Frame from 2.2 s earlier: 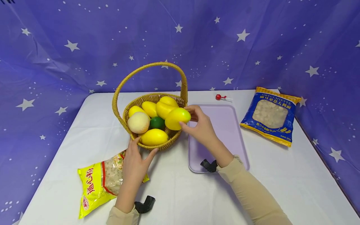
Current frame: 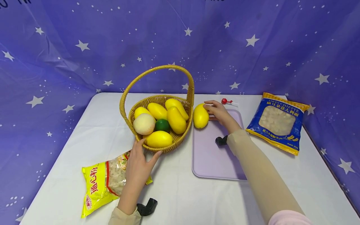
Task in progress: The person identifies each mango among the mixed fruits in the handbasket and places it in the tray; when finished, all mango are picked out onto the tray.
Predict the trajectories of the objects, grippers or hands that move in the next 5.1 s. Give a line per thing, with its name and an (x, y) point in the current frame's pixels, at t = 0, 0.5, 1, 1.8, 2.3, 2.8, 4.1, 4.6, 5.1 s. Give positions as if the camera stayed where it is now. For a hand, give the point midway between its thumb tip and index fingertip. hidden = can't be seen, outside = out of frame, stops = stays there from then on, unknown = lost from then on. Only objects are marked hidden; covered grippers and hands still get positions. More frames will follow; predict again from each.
yellow mango: (176, 120) (176, 120) (176, 120) (174, 122) (173, 120) (177, 114) (220, 122) (217, 116) (216, 118)
right hand: (203, 103) (206, 104) (197, 103) (169, 118) (170, 118) (177, 109) (224, 112) (219, 106) (217, 109)

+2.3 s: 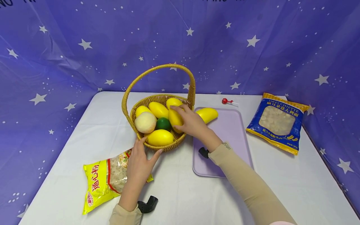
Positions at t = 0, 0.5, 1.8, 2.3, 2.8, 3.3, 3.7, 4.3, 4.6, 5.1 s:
yellow mango: (175, 118) (179, 112) (221, 121) (218, 115) (217, 117) (218, 119) stops
right hand: (171, 117) (178, 108) (224, 112) (220, 106) (218, 108) (220, 109) (223, 109) (207, 99) (183, 110) (162, 129)

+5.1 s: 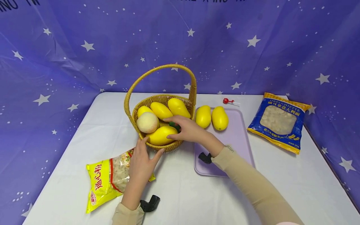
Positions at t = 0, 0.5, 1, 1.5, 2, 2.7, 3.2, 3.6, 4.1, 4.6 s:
yellow mango: (163, 135) (161, 136) (162, 136) (166, 128) (225, 106) (238, 117) (235, 117) stops
right hand: (164, 129) (161, 134) (163, 135) (168, 127) (228, 106) (242, 114) (240, 115) (242, 113) (221, 106) (180, 106)

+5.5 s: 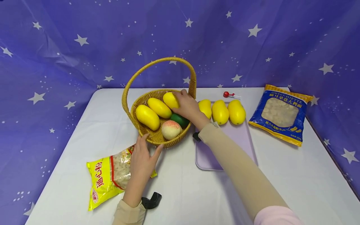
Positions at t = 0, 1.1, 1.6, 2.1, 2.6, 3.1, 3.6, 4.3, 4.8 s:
yellow mango: (172, 101) (201, 114) (208, 138) (205, 141) (204, 141) (203, 141) (204, 143) stops
right hand: (171, 100) (204, 109) (209, 131) (205, 134) (204, 134) (206, 132) (207, 123) (165, 108) (160, 108)

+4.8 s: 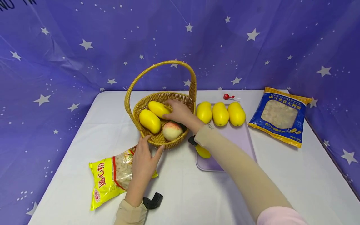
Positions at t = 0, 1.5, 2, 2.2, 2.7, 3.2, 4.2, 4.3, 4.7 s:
yellow mango: (160, 110) (165, 98) (189, 102) (207, 110) (226, 136) (223, 137) stops
right hand: (162, 109) (167, 100) (196, 105) (214, 113) (232, 137) (227, 137) (227, 139) stops

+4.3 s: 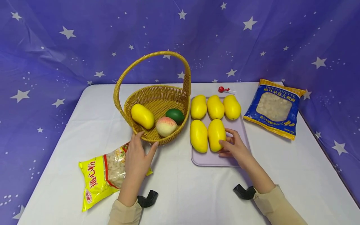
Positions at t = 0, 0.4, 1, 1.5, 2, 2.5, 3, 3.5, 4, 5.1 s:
right hand: (222, 135) (222, 136) (223, 136) (224, 136) (224, 135) (223, 136) (231, 130) (209, 111) (156, 110) (140, 113)

